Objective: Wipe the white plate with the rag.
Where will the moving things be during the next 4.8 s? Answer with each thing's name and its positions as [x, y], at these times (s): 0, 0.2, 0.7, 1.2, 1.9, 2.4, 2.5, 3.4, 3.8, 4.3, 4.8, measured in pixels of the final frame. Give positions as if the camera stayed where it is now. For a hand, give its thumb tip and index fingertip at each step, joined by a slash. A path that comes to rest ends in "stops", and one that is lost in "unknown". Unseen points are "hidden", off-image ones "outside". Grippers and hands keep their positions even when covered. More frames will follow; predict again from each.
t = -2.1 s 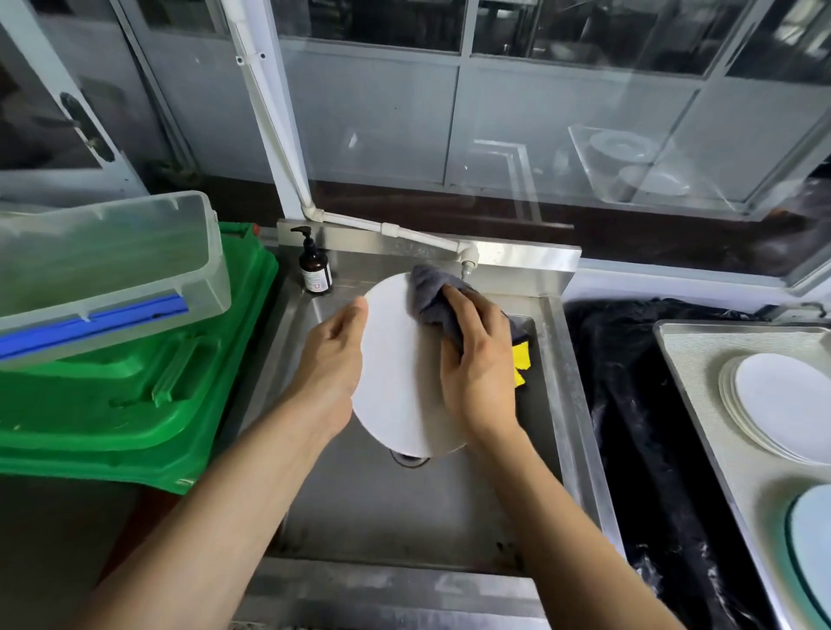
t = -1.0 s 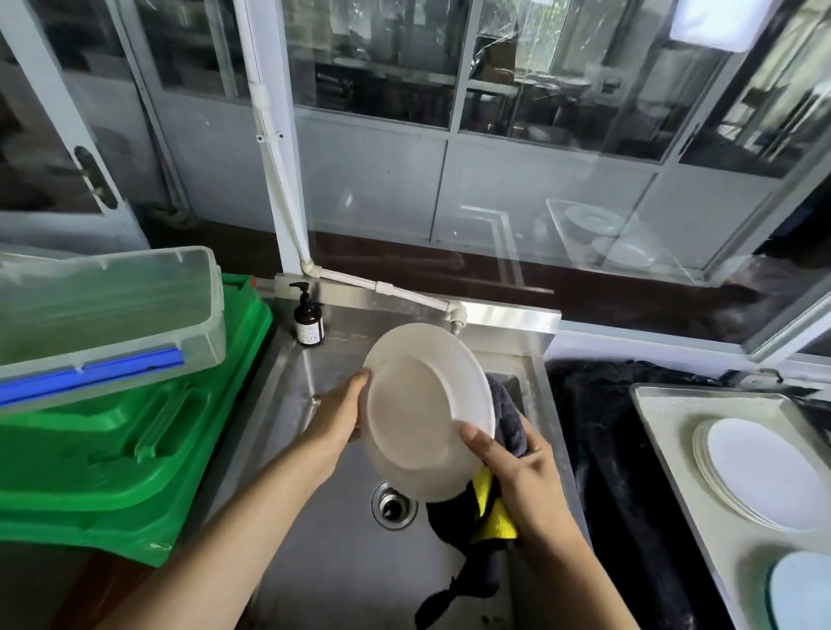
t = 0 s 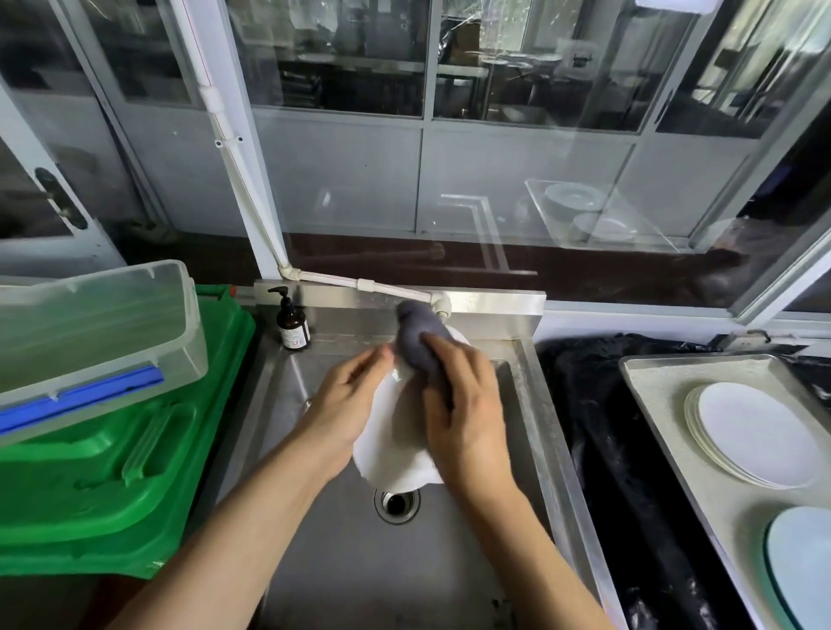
white plate: [409, 413] [398, 405] [396, 388] [396, 369] [399, 397] [398, 397] [394, 397] [400, 381] [382, 369] [393, 418] [375, 386]
gray and yellow rag: [423, 343] [447, 344] [390, 338] [385, 422] [391, 347] [412, 365] [436, 362] [365, 411] [439, 442] [388, 355] [355, 443]
left hand: [394, 352]/[408, 349] [382, 347]/[393, 339] [375, 343]/[393, 341] [347, 323]/[368, 340] [363, 349]/[382, 348] [353, 346]/[367, 348] [357, 343]/[370, 348] [351, 337]/[366, 345] [319, 327]/[337, 324] [361, 364]/[383, 361] [327, 340]/[340, 346]
right hand: [432, 385]/[429, 340] [453, 367]/[453, 326] [407, 382]/[399, 334] [395, 472]/[377, 424] [410, 383]/[404, 333] [426, 407]/[426, 363] [430, 406]/[435, 359] [373, 460]/[372, 406] [446, 458]/[447, 420] [417, 387]/[405, 344] [377, 474]/[357, 439]

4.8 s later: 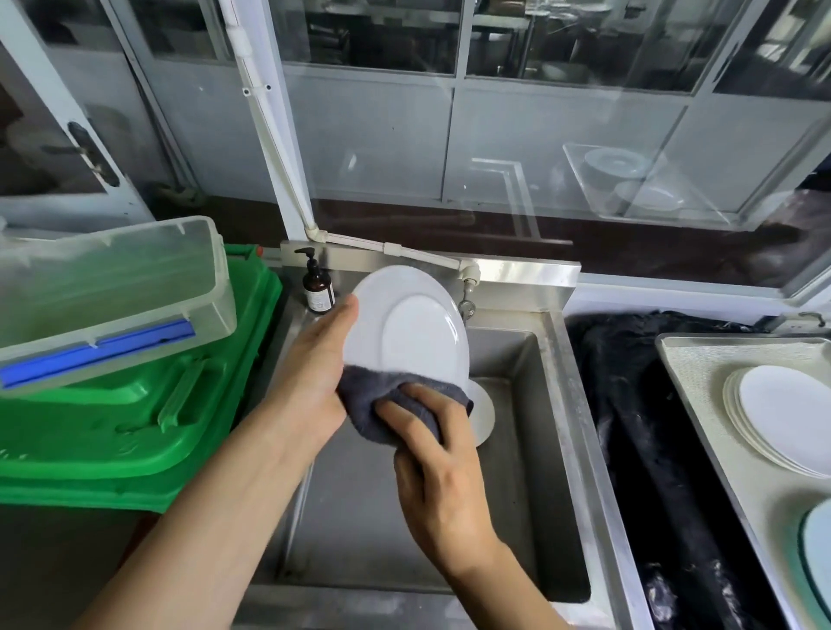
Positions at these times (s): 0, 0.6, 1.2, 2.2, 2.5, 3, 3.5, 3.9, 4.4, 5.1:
white plate: [405, 347] [421, 374] [421, 321] [464, 410] [501, 443] [522, 433] [487, 443] [481, 442] [546, 441] [772, 453]
gray and yellow rag: [387, 400] [403, 318] [463, 374] [530, 473] [590, 490] [616, 528] stops
left hand: [358, 297]/[371, 304] [379, 330]/[399, 318] [355, 278]/[380, 277] [419, 357]/[420, 355] [454, 390]/[462, 396] [489, 399]/[511, 413] [521, 474]/[535, 452] [479, 458]/[482, 436] [496, 398]/[494, 376] [735, 413]/[730, 393]
right hand: [406, 434]/[386, 398] [422, 354]/[409, 315] [474, 409]/[478, 365] [541, 459]/[534, 438] [598, 515]/[585, 481] [567, 452]/[562, 438] [544, 444]/[534, 454] [552, 472]/[544, 456] [627, 478]/[622, 461] outside/[822, 484]

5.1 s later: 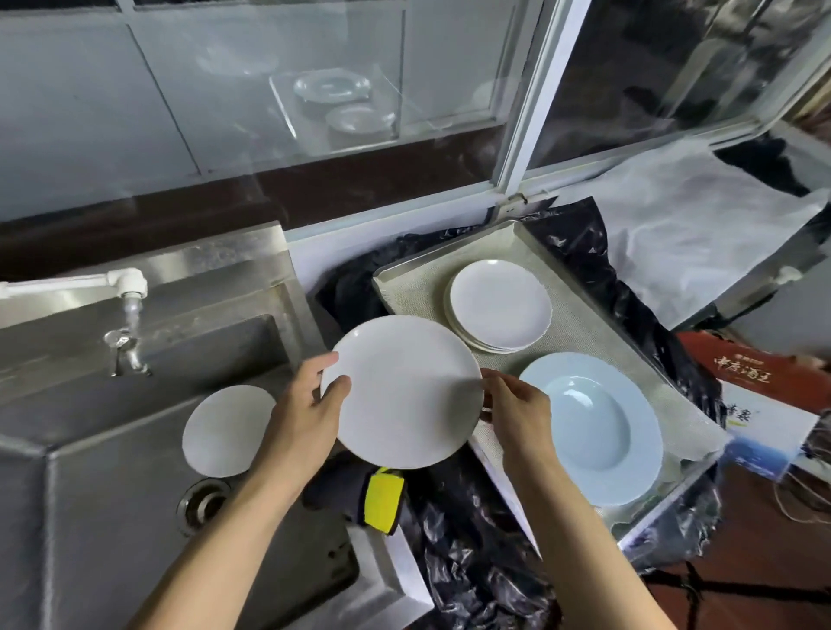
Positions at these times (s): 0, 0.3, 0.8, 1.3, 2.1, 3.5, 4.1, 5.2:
white plate: [403, 391] [475, 362] [499, 318] [496, 307] [502, 300] stops
white plate: [230, 430] [230, 430] [230, 430] [230, 430] [230, 430] [230, 430] [230, 430] [168, 498]
left hand: [355, 369]/[354, 346] [430, 342]/[433, 328] [474, 306]/[477, 296] [490, 297]/[480, 294] [457, 353]/[476, 340] [127, 568]/[139, 553] [185, 471]/[181, 451] [128, 557]/[122, 531]
right hand: [491, 383]/[476, 384] [550, 349]/[535, 358] [563, 308]/[553, 304] [552, 299]/[550, 290] [519, 338]/[508, 322] [226, 529]/[212, 522] [271, 436]/[277, 421] [218, 476]/[225, 463]

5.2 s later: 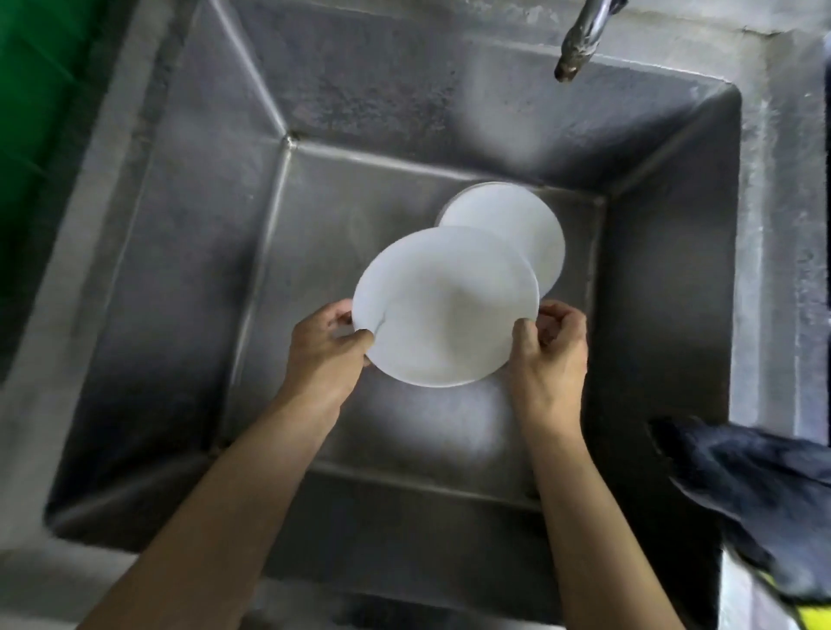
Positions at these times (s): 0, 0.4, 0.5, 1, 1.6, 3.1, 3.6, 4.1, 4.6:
gray and yellow rag: [766, 494] [766, 494] [766, 494] [766, 494] [736, 477] hidden hidden hidden hidden
white plate: [445, 307] [415, 364] [412, 371] [433, 379] [575, 496] hidden hidden hidden hidden
left hand: [364, 344]/[379, 312] [333, 396]/[336, 384] [325, 391]/[333, 386] [322, 333]/[356, 331] [386, 372]/[425, 398] unknown
right hand: [524, 323]/[537, 308] [506, 354]/[504, 363] [505, 375]/[507, 375] [550, 483]/[567, 459] [722, 525]/[758, 447] unknown

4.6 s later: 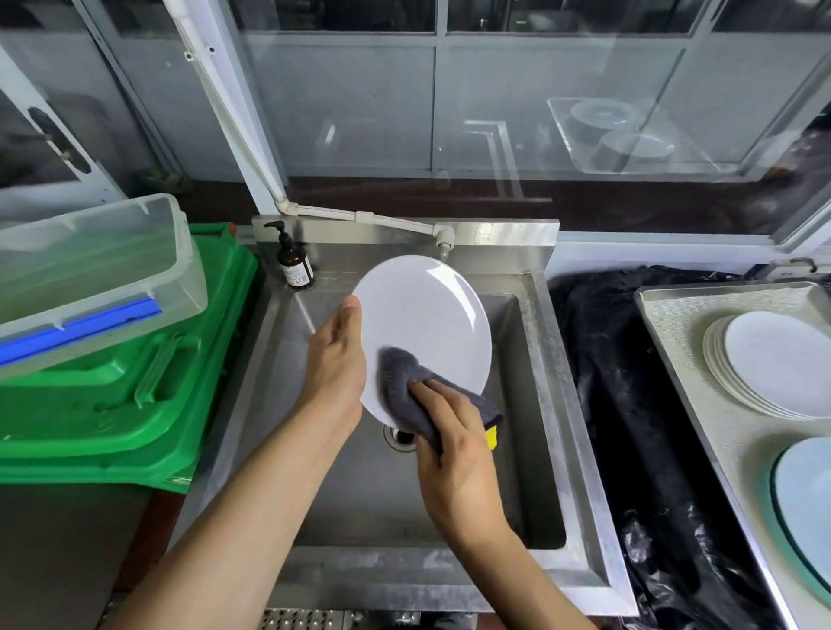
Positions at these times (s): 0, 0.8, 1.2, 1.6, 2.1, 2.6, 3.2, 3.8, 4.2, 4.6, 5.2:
gray and yellow rag: [422, 396] [412, 319] [404, 317] [403, 326] [429, 319] [429, 386] [399, 340] [399, 355] [465, 423] [465, 426] [455, 289]
white plate: [419, 342] [431, 347] [422, 352] [412, 350] [411, 348] [406, 345] [417, 359] [394, 321] [410, 331] [411, 319] [401, 353]
left hand: [350, 296]/[372, 310] [376, 300]/[405, 305] [366, 303]/[394, 309] [356, 296]/[380, 303] [357, 294]/[378, 306] [345, 293]/[361, 296] [361, 302]/[378, 314] [337, 273]/[357, 287] [336, 316]/[351, 326] [333, 289]/[358, 290] [373, 296]/[378, 292]
right hand: [426, 431]/[419, 384] [415, 353]/[413, 300] [415, 354]/[412, 302] [417, 357]/[416, 308] [432, 354]/[433, 305] [437, 417]/[434, 375] [398, 385]/[390, 334] [408, 388]/[402, 349] [454, 355]/[461, 325] [467, 345]/[466, 336] [456, 312]/[453, 275]

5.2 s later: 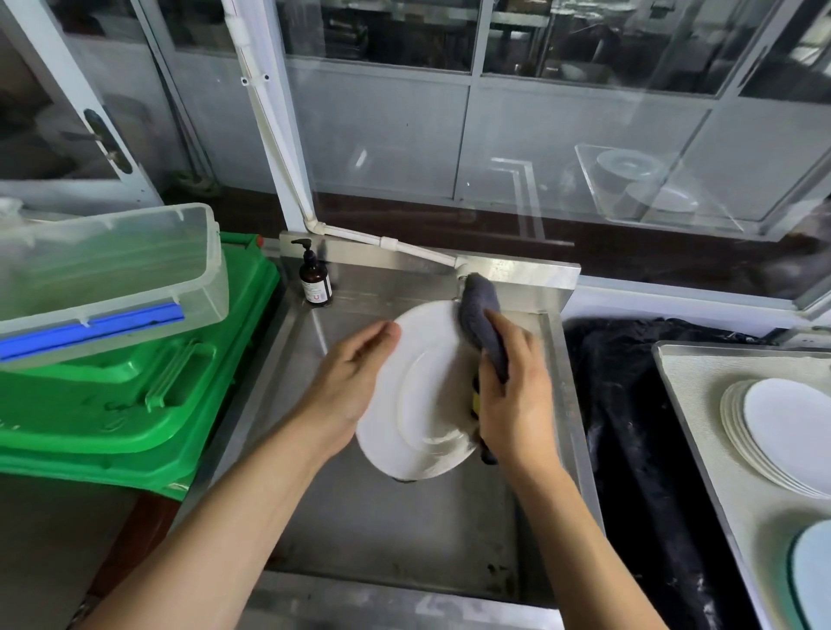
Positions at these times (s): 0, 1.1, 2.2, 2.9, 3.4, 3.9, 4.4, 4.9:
gray and yellow rag: [480, 331] [406, 413] [459, 336] [446, 356] [397, 405] [469, 347] [389, 410] [436, 307]
white plate: [421, 390] [405, 353] [413, 386] [415, 366] [408, 344] [402, 373] [400, 358] [411, 387]
left hand: [398, 330]/[404, 326] [353, 306]/[359, 303] [390, 334]/[404, 331] [380, 315]/[394, 320] [353, 306]/[365, 307] [367, 325]/[371, 321] [356, 315]/[360, 320] [386, 336]/[396, 338]
right hand: [478, 354]/[478, 316] [411, 463]/[403, 410] [459, 368]/[462, 322] [451, 392]/[455, 347] [399, 446]/[389, 402] [475, 354]/[475, 316] [389, 449]/[376, 404] [451, 336]/[444, 292]

